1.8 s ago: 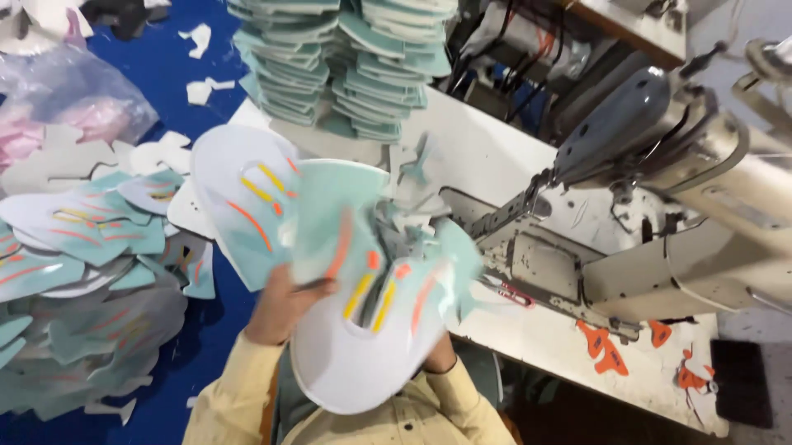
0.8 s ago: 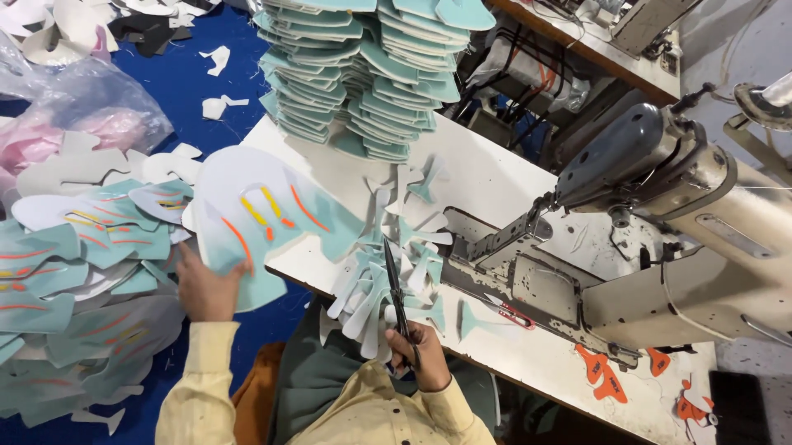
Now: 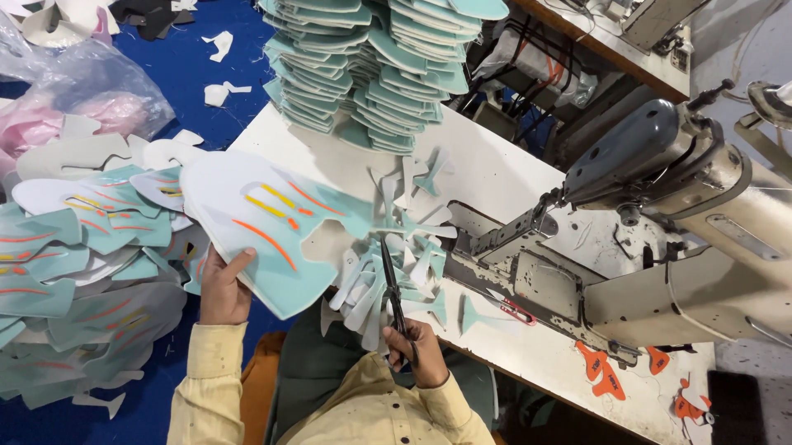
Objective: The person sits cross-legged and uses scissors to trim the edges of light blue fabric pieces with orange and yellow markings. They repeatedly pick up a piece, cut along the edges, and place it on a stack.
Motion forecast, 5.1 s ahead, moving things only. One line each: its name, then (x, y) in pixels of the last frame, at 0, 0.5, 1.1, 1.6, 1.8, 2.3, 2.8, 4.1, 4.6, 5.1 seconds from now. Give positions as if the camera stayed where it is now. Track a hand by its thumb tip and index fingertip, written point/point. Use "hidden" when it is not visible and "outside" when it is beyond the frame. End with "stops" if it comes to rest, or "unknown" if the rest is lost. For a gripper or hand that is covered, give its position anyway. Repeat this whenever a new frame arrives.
black scissors: (394, 297) (395, 294) (407, 298) (420, 284) (426, 297) (419, 302) (421, 302) (413, 304) (416, 317) (409, 313)
light blue and white shoe upper: (270, 213) (272, 217) (313, 207) (357, 205) (375, 217) (382, 208) (397, 207) (395, 227) (402, 254) (397, 248)
left hand: (250, 252)/(238, 227) (246, 248)/(245, 224) (291, 266)/(297, 241) (344, 274)/(348, 257) (354, 274)/(357, 258) (354, 267)/(355, 256) (358, 252)/(353, 236) (360, 255)/(358, 228) (371, 280)/(369, 249) (372, 252)/(367, 229)
right hand: (386, 330)/(391, 343) (387, 328)/(391, 341) (398, 328)/(391, 336) (405, 365)/(394, 345) (406, 344)/(393, 329) (408, 341)/(401, 327) (421, 347)/(417, 348) (403, 342)/(409, 349) (404, 348)/(404, 350) (402, 340)/(396, 350)

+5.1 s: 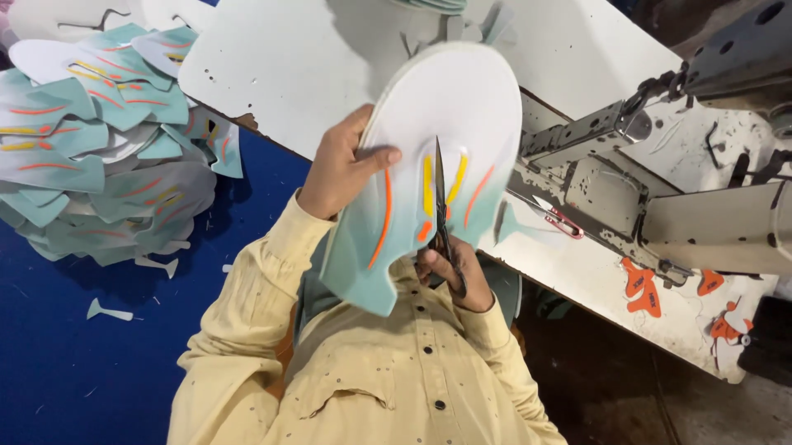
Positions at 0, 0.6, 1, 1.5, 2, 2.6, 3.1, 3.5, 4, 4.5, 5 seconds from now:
black scissors: (442, 222) (445, 213) (439, 165) (447, 158) (444, 171) (449, 163) (452, 151) (453, 173) (454, 183) (461, 191) (451, 191)
light blue and white shoe upper: (442, 180) (445, 193) (442, 184) (463, 174) (467, 179) (476, 153) (455, 134) (454, 161) (453, 177) (450, 208) (422, 218)
left hand: (403, 152)/(398, 120) (406, 174)/(405, 139) (388, 164)/(384, 129) (393, 178)/(390, 147) (387, 176)/(386, 142) (403, 179)/(400, 138) (414, 184)/(414, 163) (411, 172)/(412, 149) (413, 186)/(417, 167) (410, 201)/(414, 178) (390, 198)/(399, 173)
right hand: (431, 253)/(423, 259) (421, 252)/(420, 245) (432, 244)/(420, 218) (425, 245)/(418, 227) (422, 254)/(416, 246) (440, 248)/(432, 238) (468, 256)/(457, 245) (478, 256)/(464, 242) (465, 233)/(444, 215) (466, 230)/(441, 210) (439, 253)/(425, 238)

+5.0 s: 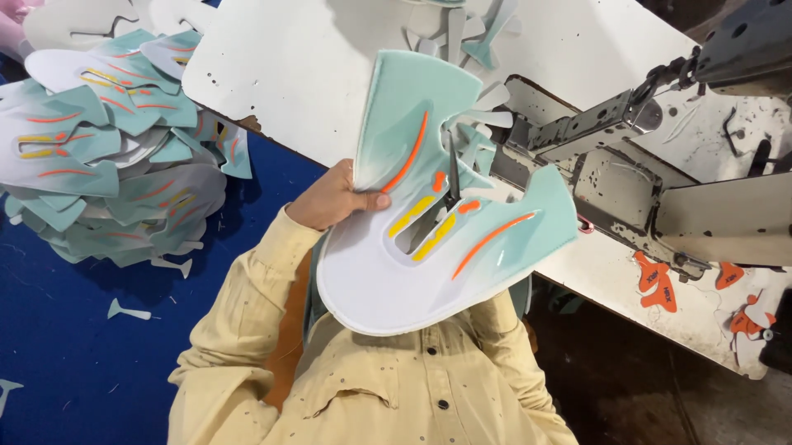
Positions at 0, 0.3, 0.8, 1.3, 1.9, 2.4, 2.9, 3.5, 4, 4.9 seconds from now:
black scissors: (452, 195) (447, 193) (421, 208) (436, 197) (485, 192) (426, 134) (393, 77) (284, 72) (371, 128) (436, 273)
light blue and white shoe upper: (423, 222) (416, 222) (151, 82) (36, 123) stops
light blue and white shoe upper: hidden hidden hidden hidden (384, 119) (310, 99) outside outside (102, 83) (352, 117)
heap of small fabric scraps: hidden hidden (430, 196) (430, 196) (430, 196) (388, 140) (318, 95) (256, 103) (254, 208) (254, 208)
left hand: (389, 203)/(398, 178) (384, 202)/(394, 178) (162, 145)/(153, 115) unknown
right hand: (440, 257)/(426, 243) (431, 264)/(421, 252) (411, 240)/(418, 248) (424, 237)/(427, 247) (461, 211)/(455, 223) (414, 155)/(432, 151) (393, 104)/(403, 84) (298, 102)/(314, 53) (349, 151)/(344, 144) (421, 289)/(408, 263)

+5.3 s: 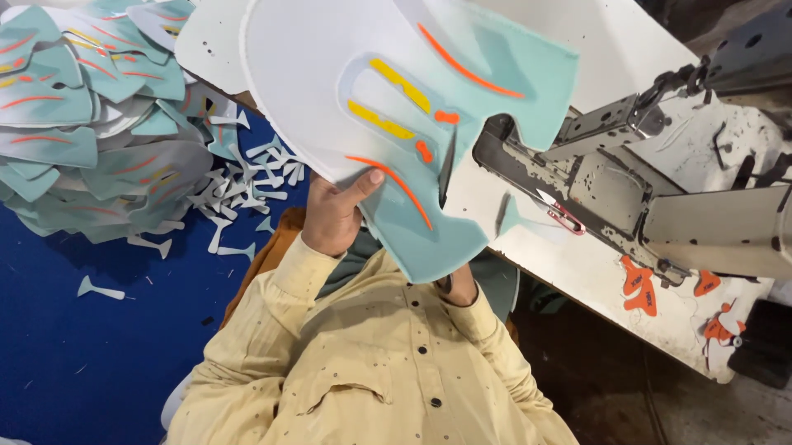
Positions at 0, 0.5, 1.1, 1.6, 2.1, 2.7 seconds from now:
black scissors: (444, 192) (445, 207) (450, 212) (452, 213) (450, 210) (446, 226)
light blue and white shoe upper: (391, 106) (416, 133) (444, 141) (452, 149) (450, 155) (448, 189)
left hand: (377, 177)/(378, 156) (383, 187)/(386, 165) (390, 167)/(387, 126) (398, 174)/(399, 138) (410, 143)/(403, 103) (414, 171)/(410, 138)
right hand: (428, 257)/(419, 233) (442, 254)/(427, 240) (442, 258)/(440, 257) (436, 256)/(441, 263) (436, 251)/(438, 261) (428, 258)/(425, 257)

